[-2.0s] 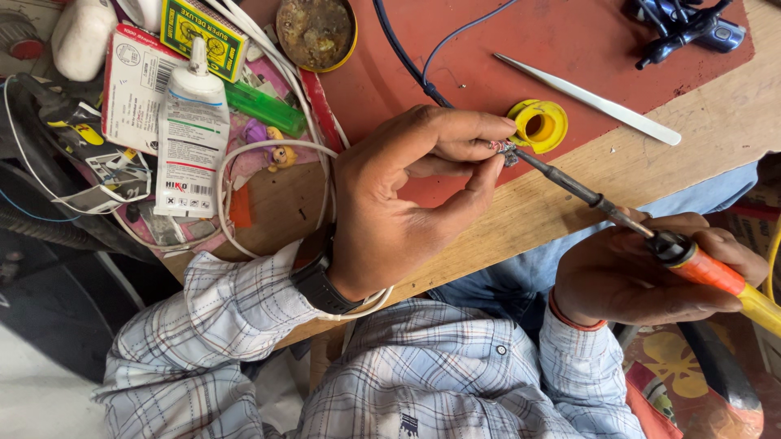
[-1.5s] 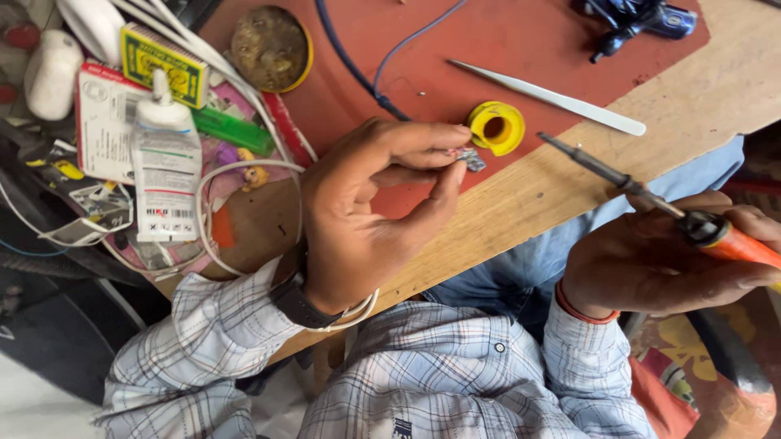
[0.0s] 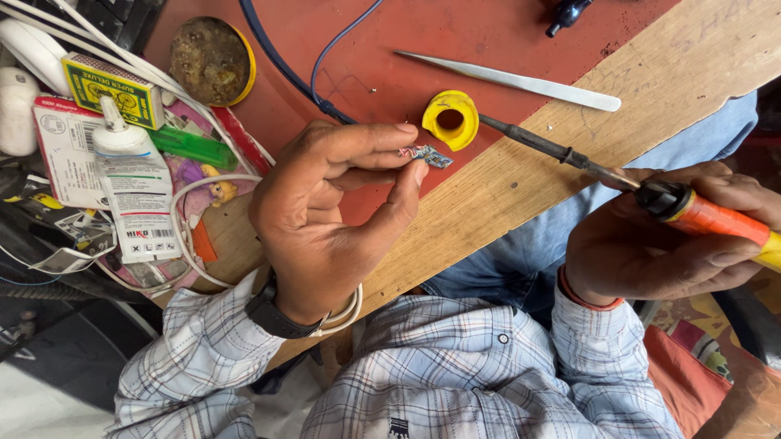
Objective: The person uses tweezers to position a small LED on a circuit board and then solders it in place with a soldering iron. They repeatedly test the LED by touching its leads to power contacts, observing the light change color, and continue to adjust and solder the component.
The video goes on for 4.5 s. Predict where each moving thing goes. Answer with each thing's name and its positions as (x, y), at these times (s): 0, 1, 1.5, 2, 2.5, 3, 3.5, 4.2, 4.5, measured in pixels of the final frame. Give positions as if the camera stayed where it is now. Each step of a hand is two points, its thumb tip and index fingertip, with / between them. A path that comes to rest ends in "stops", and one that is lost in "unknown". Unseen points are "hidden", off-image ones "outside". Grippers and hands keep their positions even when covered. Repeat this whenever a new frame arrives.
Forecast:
soldering iron with orange and yellow handle: (661, 200) (647, 223) (652, 222) (649, 220) (653, 219) (656, 217) (657, 218) (661, 216) (664, 215)
small circuit board with LED: (430, 156) (439, 150) stops
left hand: (420, 173)/(394, 141) (434, 157)/(416, 128) (436, 155)/(418, 132) (436, 155)/(421, 123) stops
right hand: (700, 250)/(760, 231) (631, 214)/(706, 261) (646, 222)/(722, 260) (632, 203)/(705, 262) (635, 206)/(713, 263) (641, 203)/(718, 262) (642, 205)/(711, 263) (643, 203)/(725, 261) (646, 205)/(719, 262)

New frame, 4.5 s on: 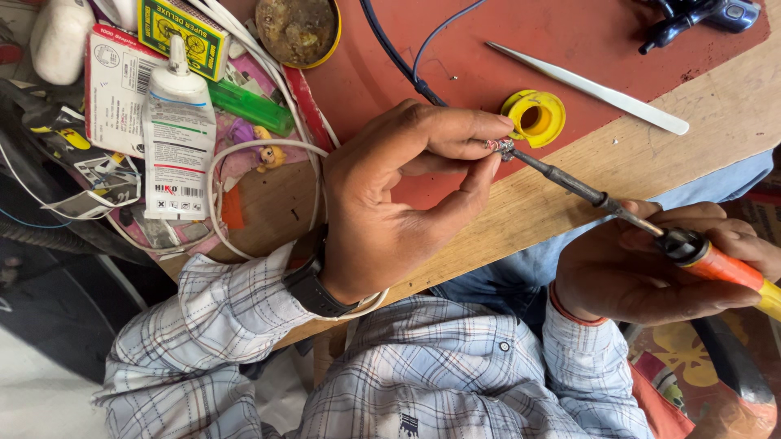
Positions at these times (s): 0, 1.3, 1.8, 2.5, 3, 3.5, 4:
soldering iron with orange and yellow handle: (680, 245) (675, 245) (679, 246) (677, 244) (685, 241) (704, 239) hidden
small circuit board with LED: (504, 148) (505, 147) (506, 148) (506, 148) (507, 148) (507, 148) (522, 162)
right hand: (660, 234)/(733, 294) (664, 235)/(738, 296) (669, 234)/(741, 294) (680, 264)/(745, 281) (679, 256)/(745, 289) (728, 283)/(744, 237) outside

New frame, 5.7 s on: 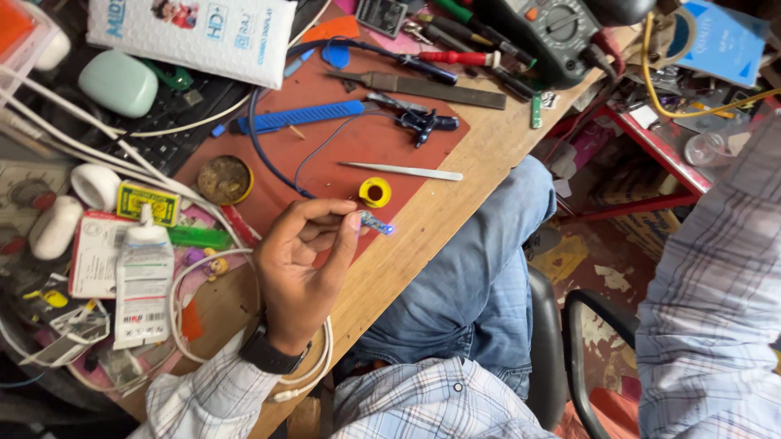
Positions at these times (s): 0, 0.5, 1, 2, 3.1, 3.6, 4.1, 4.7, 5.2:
small circuit board with LED: (376, 223) (383, 224) (396, 231) (390, 235) (393, 235) (394, 236) (392, 234) (388, 233) (384, 234)
left hand: (354, 222)/(348, 205) (366, 224)/(360, 206) (367, 225)/(366, 204) (382, 244)/(374, 217) (384, 242)/(374, 215) (383, 244)/(373, 214) (383, 241)/(372, 212) (380, 239)/(372, 212) (377, 238)/(366, 208)
right hand: (737, 68)/(740, 56) (522, 144)/(531, 129) (405, 243)/(409, 219) (466, 222)/(449, 184) (475, 243)/(466, 241) (450, 255)/(462, 242) (469, 232)/(461, 227) (444, 254)/(463, 253) (442, 256)/(508, 227)

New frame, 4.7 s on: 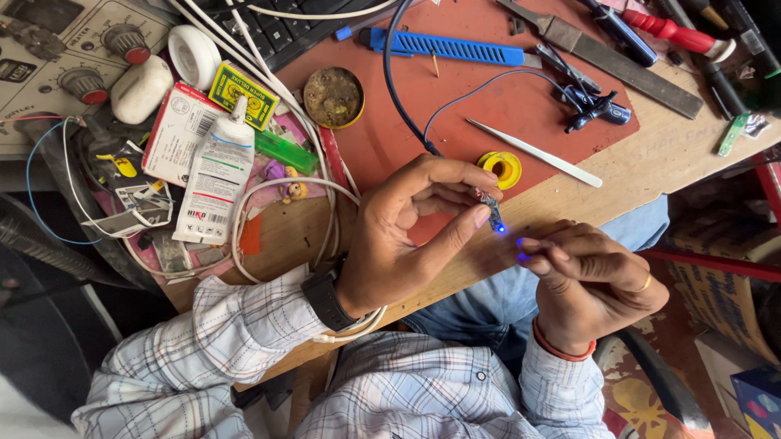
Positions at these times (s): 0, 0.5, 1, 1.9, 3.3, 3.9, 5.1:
left hand: (479, 216)/(483, 183) (477, 214)/(479, 177) (474, 214)/(475, 181) (477, 214)/(483, 173) (473, 218)/(476, 194) stops
right hand: (537, 254)/(555, 259) (535, 255)/(623, 251) (536, 244)/(624, 274) (555, 230)/(621, 255) (534, 239)/(625, 247) (479, 240)/(500, 220) (479, 236)/(498, 225)

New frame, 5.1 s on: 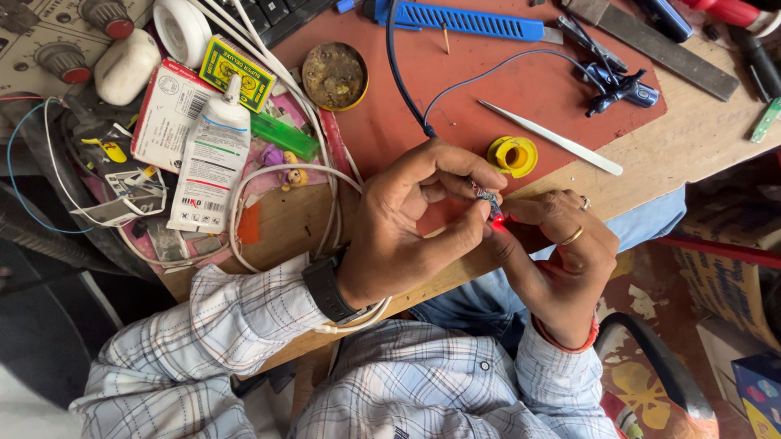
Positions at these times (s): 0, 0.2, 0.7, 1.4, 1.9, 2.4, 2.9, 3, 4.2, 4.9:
left hand: (482, 214)/(485, 185) (482, 215)/(485, 190) (485, 212)/(488, 186) (486, 222)/(493, 199) (487, 224)/(494, 201) (487, 227)/(491, 203) (486, 220)/(488, 193) stops

